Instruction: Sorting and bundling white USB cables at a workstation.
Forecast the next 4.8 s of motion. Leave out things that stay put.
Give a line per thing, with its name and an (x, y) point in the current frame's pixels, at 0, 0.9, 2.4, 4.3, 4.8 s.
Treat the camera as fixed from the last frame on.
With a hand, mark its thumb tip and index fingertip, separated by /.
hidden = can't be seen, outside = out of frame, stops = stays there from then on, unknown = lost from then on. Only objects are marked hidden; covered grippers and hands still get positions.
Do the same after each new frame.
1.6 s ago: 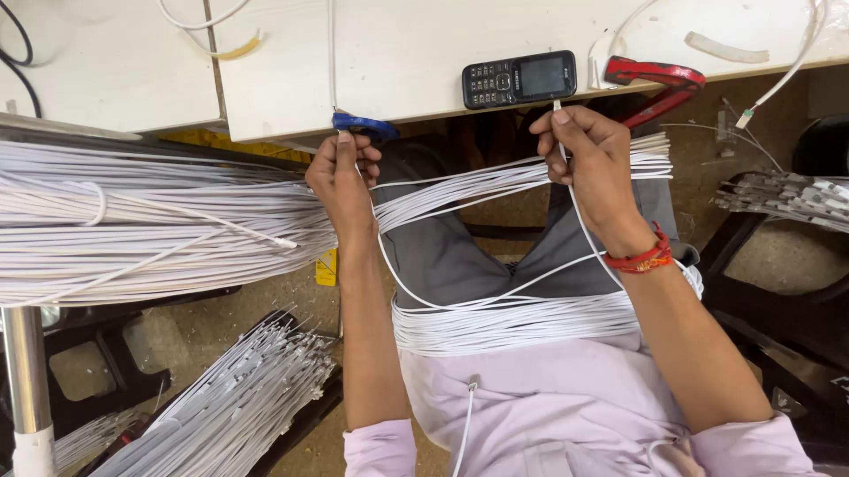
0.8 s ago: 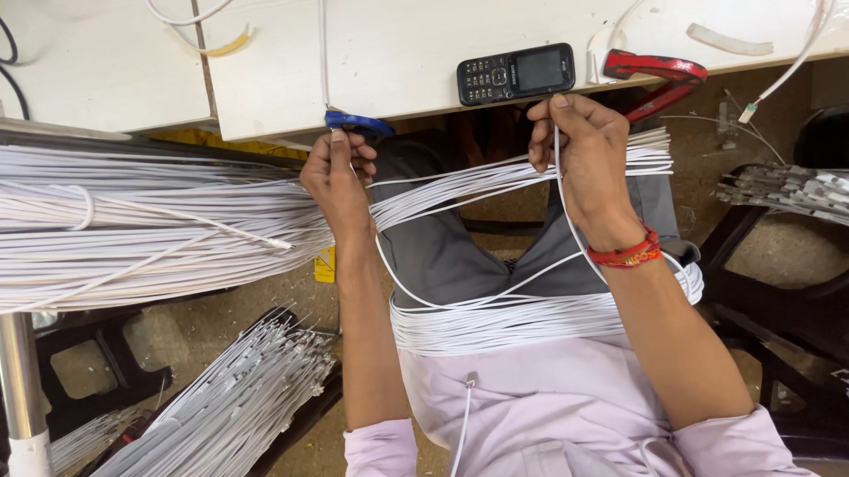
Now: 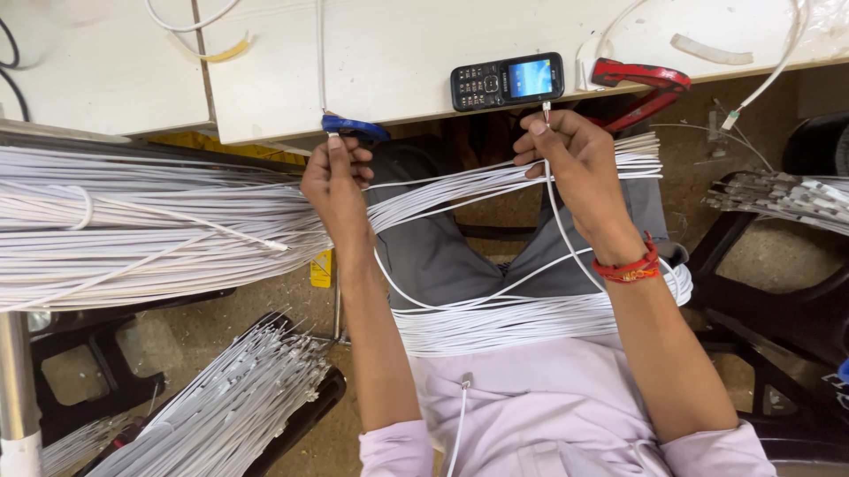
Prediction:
white USB cable: (544, 268) (545, 272) (542, 272) (510, 118) (555, 140)
left hand: (335, 138)/(356, 144) (332, 141)/(355, 137) (332, 138)/(358, 140) (59, 359)/(96, 333) (277, 351)/(286, 333)
right hand: (538, 124)/(525, 126) (542, 115)/(529, 129) (546, 108)/(527, 127) unknown

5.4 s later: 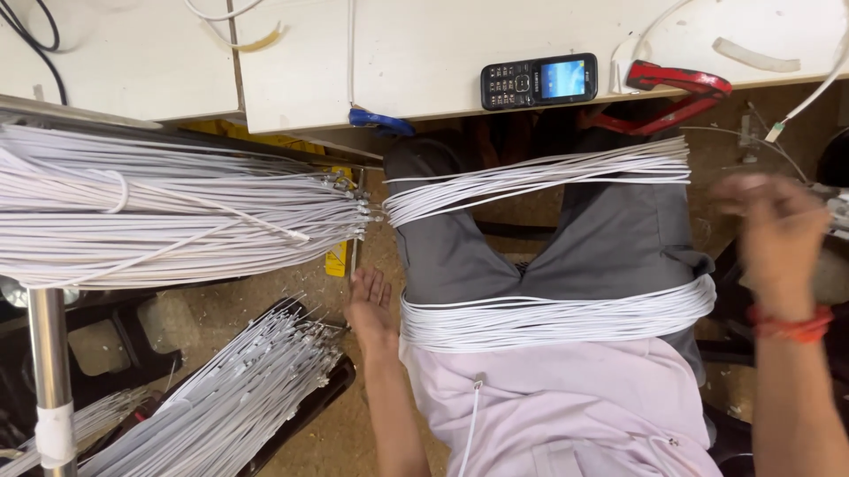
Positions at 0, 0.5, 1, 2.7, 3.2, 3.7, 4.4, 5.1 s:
white USB cable: hidden hidden hidden (611, 281) (603, 283) (590, 287) (578, 294) (562, 295)
left hand: (351, 277)/(361, 268) (417, 272)/(425, 256) (464, 305)/(477, 297) (278, 326)/(294, 319) (266, 300)/(288, 289) (384, 207)/(391, 193) (391, 184)/(404, 186) (373, 137)/(383, 139)
right hand: (746, 191)/(737, 186) (554, 321)/(553, 307) (553, 320)/(544, 304) unknown

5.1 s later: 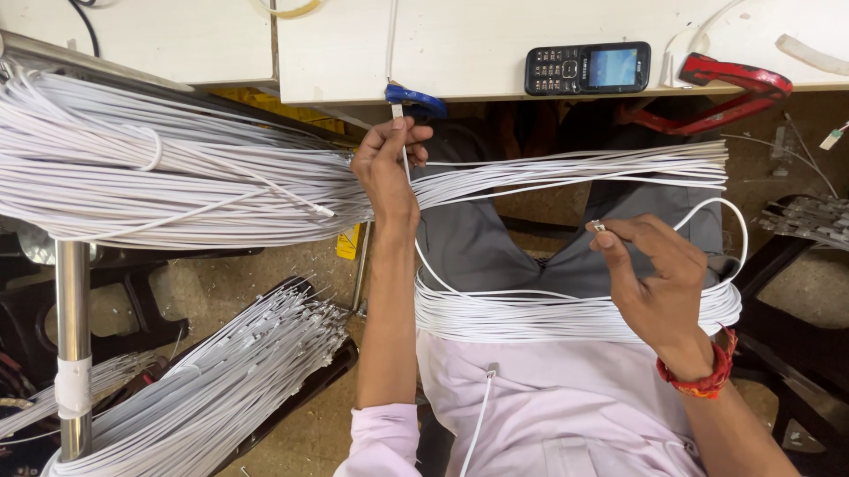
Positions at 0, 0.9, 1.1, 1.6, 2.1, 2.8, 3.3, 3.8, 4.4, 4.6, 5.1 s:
white USB cable: (584, 297) (608, 303) (608, 299) (608, 290) (612, 294) stops
left hand: (400, 120)/(410, 123) (395, 112)/(403, 119) (395, 110)/(405, 116) (393, 111)/(402, 115) (393, 108)/(404, 116) (424, 150)/(386, 136) (500, 245)/(477, 215) (501, 254)/(492, 235) (485, 257)/(481, 242) (483, 254)/(479, 240) (421, 184)/(402, 167)
right hand: (600, 231)/(598, 224) (629, 149)/(612, 154) (628, 120)/(611, 129) (628, 107)/(608, 118) (627, 97)/(609, 106) (599, 175)/(634, 150) (617, 269)/(641, 242) (559, 329)/(584, 306) (535, 325)/(568, 321) (532, 322)/(563, 317) (626, 173)/(645, 157)

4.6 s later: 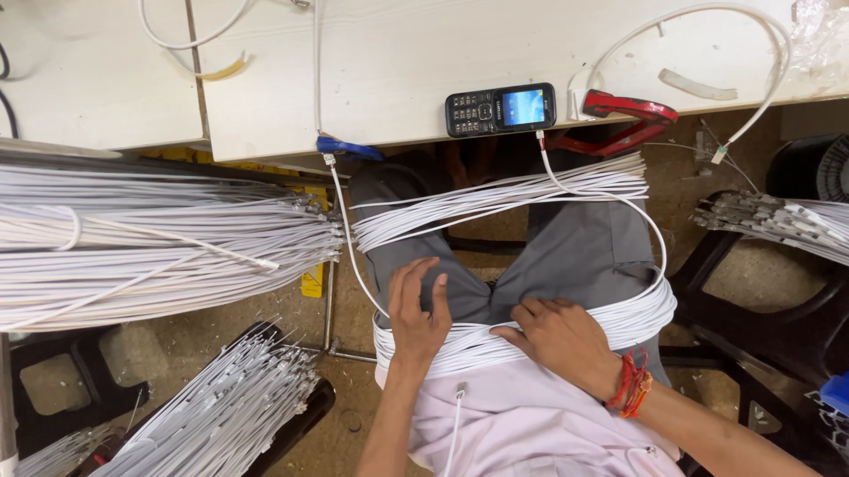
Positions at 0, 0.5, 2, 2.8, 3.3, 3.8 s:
white USB cable: (507, 323) (507, 323) (523, 318) (548, 307) (507, 205) (539, 197)
left hand: (440, 275)/(434, 261) (366, 215)/(347, 201) (325, 142)/(342, 148) (323, 198)/(341, 204) (77, 352)/(113, 331) (281, 307)/(309, 311)
right hand: (497, 335)/(527, 326) (556, 187)/(571, 170) (601, 194)/(581, 195) (845, 237)/(801, 222) unknown

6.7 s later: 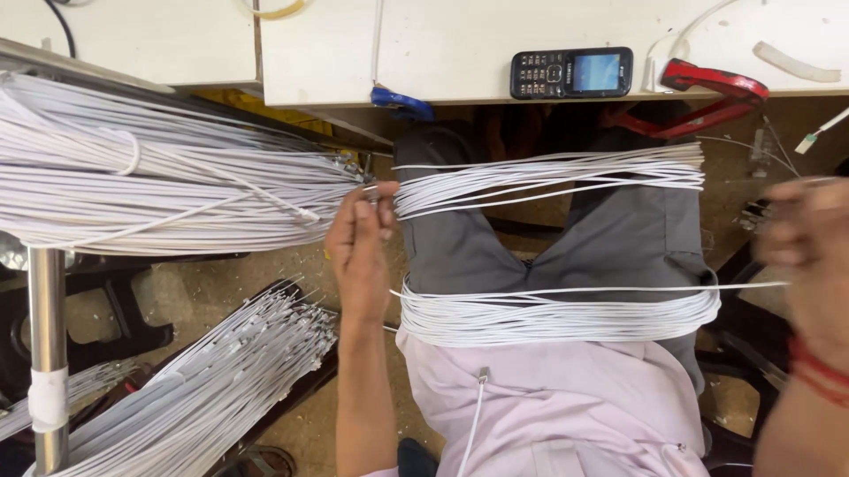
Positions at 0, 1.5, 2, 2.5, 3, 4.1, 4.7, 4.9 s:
left hand: (362, 202)/(384, 191) (387, 110)/(414, 113) (385, 104)/(410, 106) stops

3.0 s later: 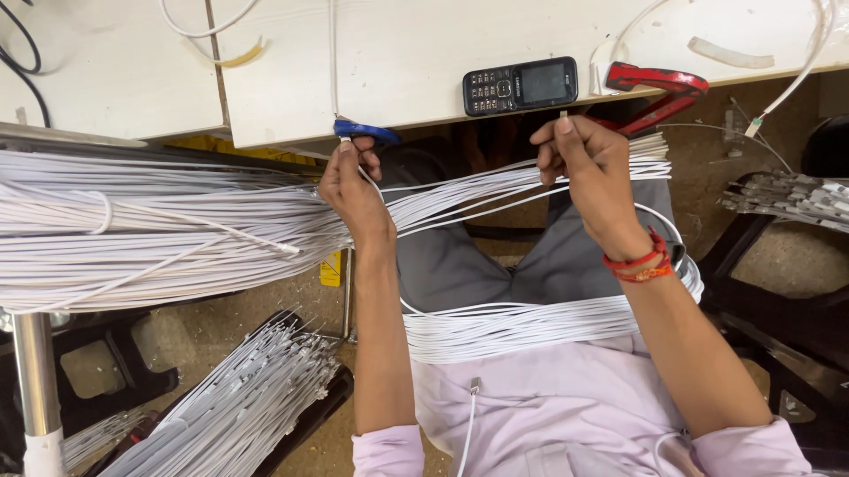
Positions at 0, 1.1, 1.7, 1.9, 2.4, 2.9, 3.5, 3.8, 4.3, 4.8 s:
right hand: (562, 121)/(538, 143) (559, 104)/(532, 130) (554, 108)/(530, 129) (545, 120)/(532, 130) (537, 134)/(535, 138) (541, 134)/(539, 134) (551, 120)/(540, 128) (557, 115)/(537, 126) stops

